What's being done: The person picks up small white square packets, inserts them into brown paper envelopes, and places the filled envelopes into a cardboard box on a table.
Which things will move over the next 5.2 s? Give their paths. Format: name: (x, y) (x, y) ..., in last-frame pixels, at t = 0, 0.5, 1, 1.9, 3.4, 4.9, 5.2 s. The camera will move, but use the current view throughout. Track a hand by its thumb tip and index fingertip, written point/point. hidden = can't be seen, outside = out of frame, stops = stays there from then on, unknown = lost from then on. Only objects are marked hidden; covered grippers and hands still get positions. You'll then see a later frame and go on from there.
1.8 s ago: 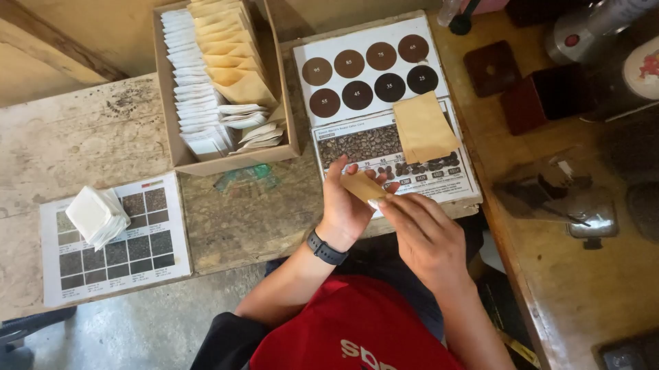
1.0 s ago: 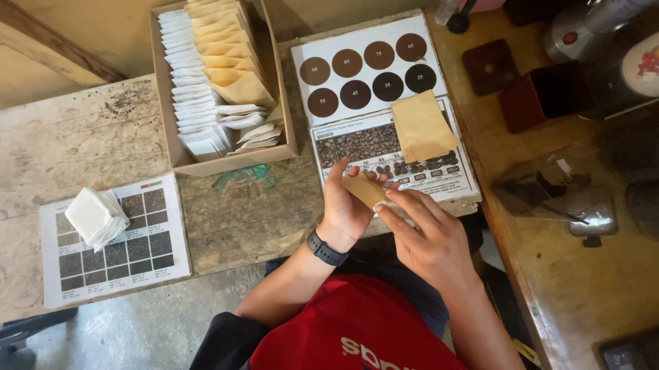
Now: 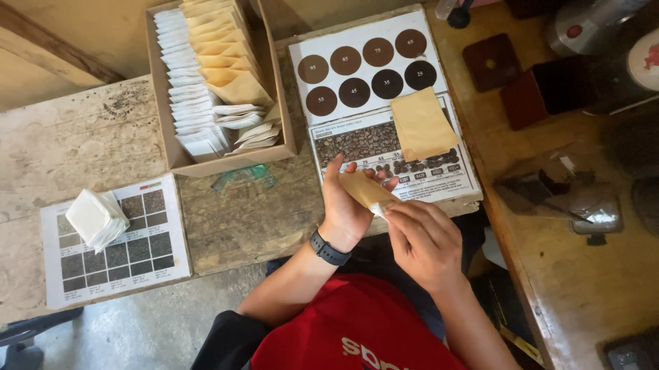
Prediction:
brown paper envelope: (368, 190) (369, 191) (371, 190) (376, 186) (349, 167) (270, 189) (273, 184)
white square packet: (377, 209) (380, 210) (382, 212) (389, 216) (372, 183) hidden hidden
left hand: (341, 156)/(352, 168) (344, 157)/(353, 168) (343, 153)/(355, 163) (362, 156)/(367, 154) (369, 198)/(354, 193) (292, 223)/(298, 224) (281, 225)/(286, 225)
right hand: (389, 209)/(382, 212) (392, 205)/(383, 212) (396, 209)/(388, 211) (399, 200)/(392, 208) (370, 193)/(363, 206) (307, 197)/(319, 210) (322, 218)/(301, 201)

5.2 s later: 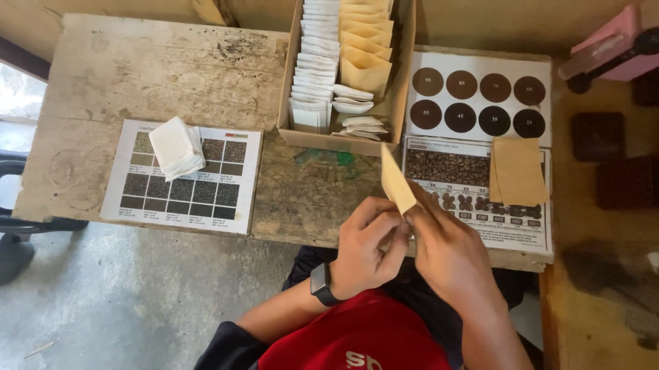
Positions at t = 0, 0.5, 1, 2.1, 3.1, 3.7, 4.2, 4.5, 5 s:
brown paper envelope: (396, 182) (430, 183) (400, 84) (361, 102) stops
white square packet: hidden hidden hidden hidden (452, 178) (489, 213) (498, 239) (513, 265) (521, 283)
left hand: (404, 224)/(406, 226) (374, 153)/(386, 148) (340, 109)/(355, 96) (344, 110)/(350, 102) (451, 192)/(447, 143) (488, 221)/(503, 192) (502, 241)/(509, 236) (530, 238)/(526, 225) (511, 202)/(504, 195)
right hand: (420, 230)/(407, 207) (448, 201)/(447, 198) (425, 87)/(424, 83) (392, 120)/(392, 126) (473, 195)/(476, 199) (505, 225)/(509, 221) (505, 250)/(504, 244) (517, 275)/(520, 279) (526, 292)/(532, 290)

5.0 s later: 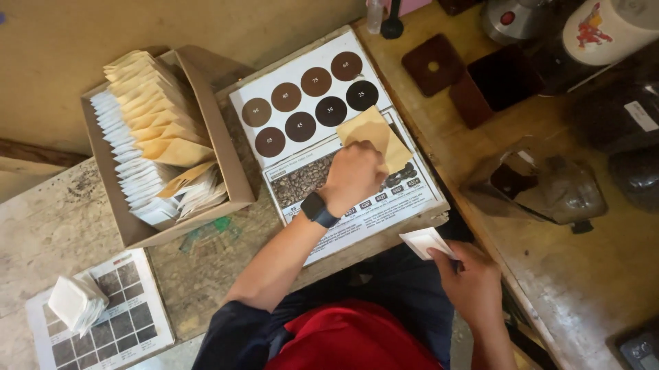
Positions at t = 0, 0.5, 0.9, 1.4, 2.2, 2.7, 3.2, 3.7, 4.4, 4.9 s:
white square packet: (427, 245) (429, 250) (427, 255) (425, 260) (381, 219) (372, 197) (374, 198) (373, 199) (369, 204) (369, 204)
brown paper envelope: (375, 137) (376, 137) (375, 137) (375, 137) (322, 179) (311, 199) (308, 200) (309, 200) (309, 206) (306, 227)
left hand: (384, 173)/(376, 170) (393, 173)/(370, 181) (385, 174)/(374, 171) (370, 171)/(376, 181) (320, 217)/(324, 219) (326, 236)/(325, 237) (332, 232)/(328, 226) (328, 233)/(327, 236) (326, 239)/(324, 239) (324, 250)/(320, 250)
right hand: (434, 252)/(440, 245) (437, 258)/(441, 254) (434, 265)/(439, 257) (431, 271)/(436, 259) (385, 219)/(393, 223) (375, 200)/(386, 192) (378, 201)/(392, 184) (379, 201)/(394, 188) (337, 228)/(339, 220) (341, 228)/(334, 224)

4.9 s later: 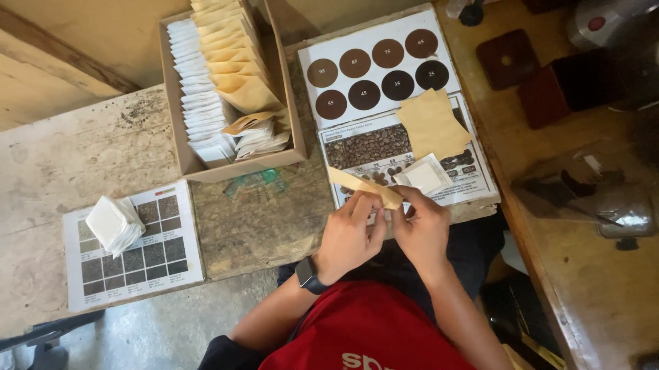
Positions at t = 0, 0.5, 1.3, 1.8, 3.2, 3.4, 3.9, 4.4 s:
white square packet: (424, 178) (424, 178) (424, 178) (424, 178) (424, 178) (424, 178) (423, 176) (443, 189)
brown paper envelope: (364, 187) (355, 195) (372, 194) (377, 195) (379, 197) (366, 191) (364, 188) (365, 186)
left hand: (380, 211)/(377, 211) (357, 173)/(365, 152) (381, 187)/(369, 159) (379, 180)/(379, 147) (383, 180)/(383, 148) (364, 173)/(366, 151) (352, 165)/(360, 161) (350, 161)/(357, 162)
right hand: (396, 196)/(391, 190) (393, 205)/(382, 201) (405, 211)/(402, 214) (400, 220)/(399, 239) (393, 227)/(395, 230) (401, 223)/(404, 214) (409, 184)/(443, 164) (432, 193)/(448, 186)

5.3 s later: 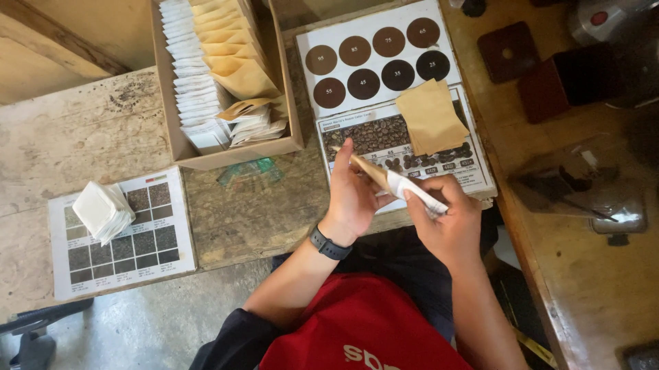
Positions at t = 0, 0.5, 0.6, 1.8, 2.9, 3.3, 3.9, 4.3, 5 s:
white square packet: (416, 194) (446, 182) (443, 183) (434, 182) (447, 180) (450, 184) (452, 194) (451, 197) (421, 205)
brown paper envelope: (367, 169) (394, 158) (393, 158) (389, 157) (398, 149) (405, 148) (407, 150) (404, 153) (412, 164)
left hand: (349, 143)/(371, 160) (403, 180)/(356, 140) (408, 179)/(379, 154) (412, 180)/(410, 181) (424, 178)/(424, 175) (425, 180)/(425, 177) (427, 186)/(428, 185) (424, 189)/(425, 187) (397, 146)/(423, 155)
right hand: (410, 192)/(423, 196) (436, 179)/(451, 187) (434, 181)/(448, 191) (428, 185)/(424, 168) (435, 179)/(443, 168) (436, 174)/(437, 168) (436, 176)/(442, 178) (435, 181)/(438, 177) (428, 199)/(418, 188)

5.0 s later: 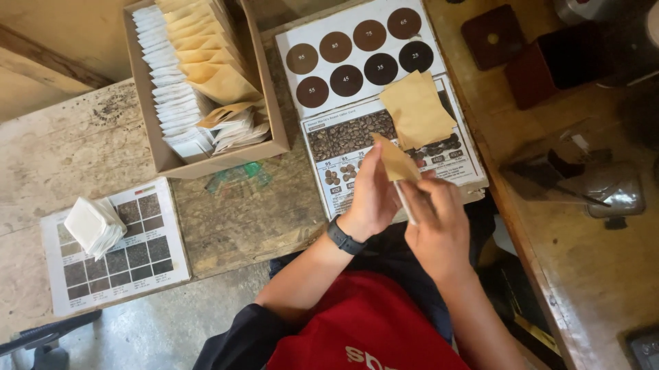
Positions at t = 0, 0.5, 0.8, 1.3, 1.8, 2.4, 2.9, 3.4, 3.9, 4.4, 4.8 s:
white square packet: (406, 201) (407, 205) (411, 204) (465, 180) (453, 189) (444, 188) (445, 191) (429, 198) (417, 202) (414, 201) (420, 200)
brown paper envelope: (395, 160) (389, 162) (385, 161) (419, 145) (417, 145) (405, 149) (407, 150) (411, 152) (394, 159) (388, 160) (386, 162)
left hand: (379, 143)/(408, 150) (404, 166)/(418, 161) (406, 166)/(418, 163) (436, 187)/(416, 176) (431, 175)/(428, 181) (426, 177)/(425, 182) (428, 179)/(426, 182) (402, 174)/(421, 164) (416, 164)/(421, 152) (410, 166)/(421, 153) (398, 161)/(422, 167)
right hand: (413, 195)/(403, 184) (418, 191)/(408, 187) (416, 185)/(411, 186) (451, 174)/(463, 184) (440, 171)/(441, 172) (436, 175)/(437, 173) (438, 177)/(436, 172) (440, 188)/(431, 174) (425, 185)/(420, 177) (429, 182)/(418, 177) (427, 188)/(418, 182)

